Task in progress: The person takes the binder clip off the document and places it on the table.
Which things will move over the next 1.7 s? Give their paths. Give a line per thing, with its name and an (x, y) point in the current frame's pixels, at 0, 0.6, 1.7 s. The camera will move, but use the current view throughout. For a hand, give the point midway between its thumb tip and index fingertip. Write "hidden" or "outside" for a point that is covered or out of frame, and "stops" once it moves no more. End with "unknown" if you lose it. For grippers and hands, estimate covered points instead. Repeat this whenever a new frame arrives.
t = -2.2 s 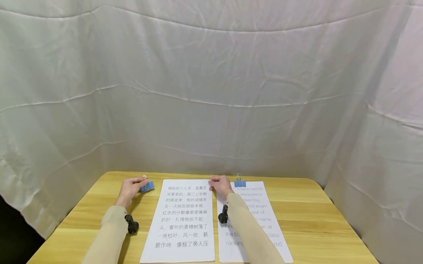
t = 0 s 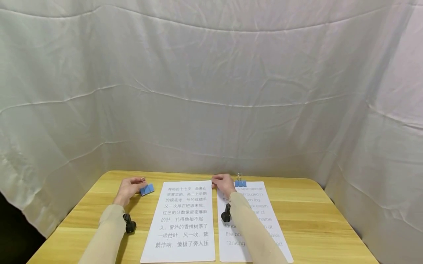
left hand: (147, 181) (146, 175) (178, 174)
right hand: (214, 179) (217, 180) (231, 183)

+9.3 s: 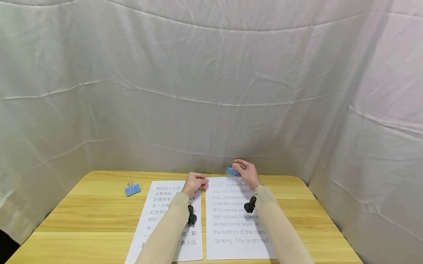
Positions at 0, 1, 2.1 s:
blue binder clip: (233, 172) (242, 179) (263, 188)
right hand: (235, 163) (243, 173) (264, 179)

